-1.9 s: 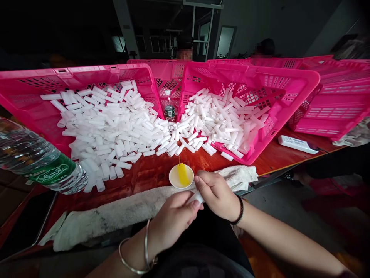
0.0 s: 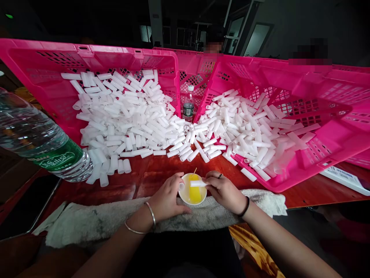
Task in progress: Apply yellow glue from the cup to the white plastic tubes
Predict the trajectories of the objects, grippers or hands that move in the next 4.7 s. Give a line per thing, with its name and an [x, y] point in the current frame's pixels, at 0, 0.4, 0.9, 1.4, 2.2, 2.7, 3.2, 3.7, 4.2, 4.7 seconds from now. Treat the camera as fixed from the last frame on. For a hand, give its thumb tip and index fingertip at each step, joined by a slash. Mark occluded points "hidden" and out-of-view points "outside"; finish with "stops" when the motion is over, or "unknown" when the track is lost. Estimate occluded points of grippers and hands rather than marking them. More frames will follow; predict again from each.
white plastic tube: [200, 184] [200, 184] [200, 189] [201, 194] [206, 190] [212, 219] hidden hidden hidden hidden
translucent white tube cap: [181, 185] [181, 185] [181, 185] [180, 185] [178, 185] [203, 222] hidden hidden hidden hidden
white plastic tube: hidden hidden hidden hidden hidden hidden hidden [210, 158] [197, 181] [201, 187]
translucent white tube cap: hidden hidden hidden hidden hidden hidden [127, 165] [147, 177] [167, 188] [182, 188]
left hand: [190, 213]/[186, 185] [191, 210]/[187, 182] [191, 209]/[187, 181] [190, 208]/[186, 179] [179, 188]/[182, 184] [214, 229]/[210, 236] [136, 165]/[132, 161] [142, 179]/[149, 175] [168, 193]/[173, 184] [193, 214]/[186, 186]
right hand: [206, 185]/[201, 186] [207, 190]/[199, 180] [206, 190]/[202, 184] [207, 199]/[203, 192] [211, 199]/[211, 191] [210, 207]/[214, 221] [265, 246]/[270, 245] [212, 159]/[213, 161] [205, 184]/[197, 179] [204, 190]/[202, 191]

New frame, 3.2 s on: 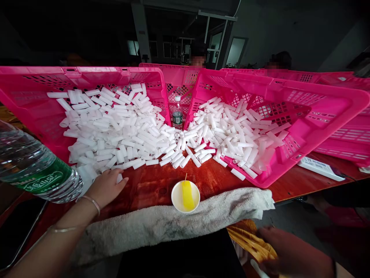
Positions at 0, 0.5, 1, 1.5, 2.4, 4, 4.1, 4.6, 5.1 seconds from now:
white plastic tube: hidden [201, 162] [190, 186] [194, 191] [196, 200] [262, 261] hidden hidden hidden
translucent white tube cap: [119, 178] [141, 188] [161, 197] [176, 195] [176, 195] [252, 261] hidden hidden hidden
white plastic tube: hidden hidden hidden hidden hidden [212, 161] [211, 163] [206, 175] [194, 188]
translucent white tube cap: hidden hidden hidden hidden hidden [143, 167] [149, 167] [149, 187] [176, 192]
left hand: [128, 177]/[125, 173] [136, 191]/[142, 186] [163, 201]/[167, 192] [189, 220]/[180, 193] [186, 214]/[180, 191] [149, 169]/[148, 167] [149, 168]/[149, 167] [155, 188]/[155, 188] [186, 217]/[182, 187]
right hand: [257, 242]/[262, 240] [203, 163]/[204, 165] [197, 188]/[189, 185] [197, 194]/[195, 195] [200, 204]/[196, 197] [224, 189]/[229, 199] [205, 174]/[206, 182] [207, 178]/[205, 175] [198, 191]/[194, 188]

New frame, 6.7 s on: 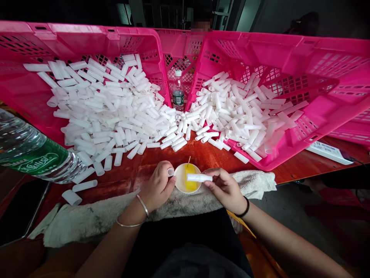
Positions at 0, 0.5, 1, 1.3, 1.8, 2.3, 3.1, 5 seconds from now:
white plastic tube: [199, 178] [201, 192] hidden hidden hidden hidden hidden hidden
translucent white tube cap: [171, 171] [193, 195] hidden hidden hidden hidden hidden hidden
white plastic tube: hidden hidden hidden [202, 133] [195, 167] [194, 173] [195, 184] hidden
translucent white tube cap: [85, 185] [85, 185] [88, 185] [109, 179] [165, 180] [174, 177] [175, 175] hidden
left hand: [177, 180]/[176, 171] [199, 199]/[197, 202] [87, 179]/[93, 177] [114, 179]/[115, 175] [175, 192]/[171, 179] [188, 197]/[182, 173] [188, 197]/[181, 175] unknown
right hand: [207, 183]/[206, 178] [198, 179]/[202, 192] [238, 196]/[237, 196] [203, 136]/[204, 141] [201, 172]/[196, 169] [200, 176]/[196, 175] [200, 188]/[197, 186] [229, 164]/[227, 166]

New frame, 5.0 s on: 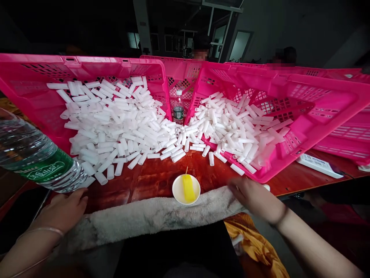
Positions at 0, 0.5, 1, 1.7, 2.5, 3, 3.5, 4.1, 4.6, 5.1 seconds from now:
white plastic tube: hidden [199, 179] [192, 181] [194, 187] [196, 194] [199, 184] [204, 190] [234, 248] hidden hidden
translucent white tube cap: hidden [106, 190] [160, 195] [179, 191] [178, 188] [178, 183] [186, 193] [223, 260] hidden hidden
right hand: [225, 176]/[224, 178] [207, 180]/[197, 170] [195, 183]/[190, 181] [199, 190]/[194, 186] [200, 196]/[195, 193] [204, 188]/[202, 184] [207, 194]/[202, 190] [234, 233]/[240, 248] [184, 151]/[181, 155] [170, 153]/[168, 149]

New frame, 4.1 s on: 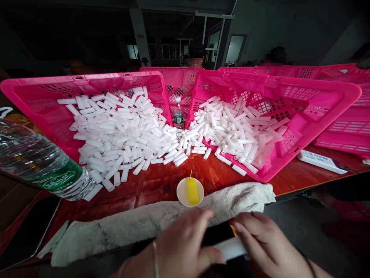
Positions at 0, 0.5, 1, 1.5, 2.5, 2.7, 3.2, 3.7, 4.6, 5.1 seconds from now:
white plastic tube: hidden hidden [171, 152] [197, 180] [196, 188] [198, 191] [198, 195] [199, 198] [220, 211] hidden
translucent white tube cap: hidden hidden [172, 180] [170, 179] [179, 193] [182, 191] [181, 192] [180, 190] [214, 217] hidden
left hand: [210, 233]/[205, 207] [151, 172]/[149, 171] [163, 161]/[164, 156] [169, 183]/[176, 174] [188, 209]/[181, 191] [192, 211]/[185, 188] [191, 210]/[184, 188] [190, 209]/[185, 186] [222, 219]/[223, 228] [191, 205]/[181, 174]
right hand: [238, 231]/[244, 245] [187, 154]/[184, 159] [173, 157]/[171, 153] [202, 184]/[197, 180] [201, 190]/[198, 190] [202, 193]/[198, 191] [203, 197]/[198, 192] [208, 202]/[203, 198] [217, 200]/[221, 213] unknown

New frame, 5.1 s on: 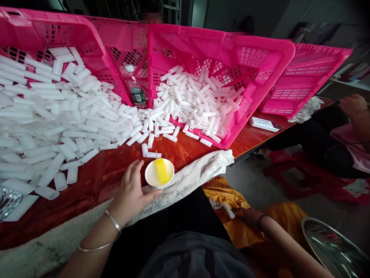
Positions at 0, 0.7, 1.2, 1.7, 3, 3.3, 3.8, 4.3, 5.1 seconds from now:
thin wooden stick: [156, 155] hidden hidden [164, 158] [168, 155] [170, 177] [167, 176] [167, 174] [177, 170]
left hand: [159, 187]/[144, 159] [163, 188]/[151, 164] [163, 189]/[149, 161] [164, 191]/[147, 160] stops

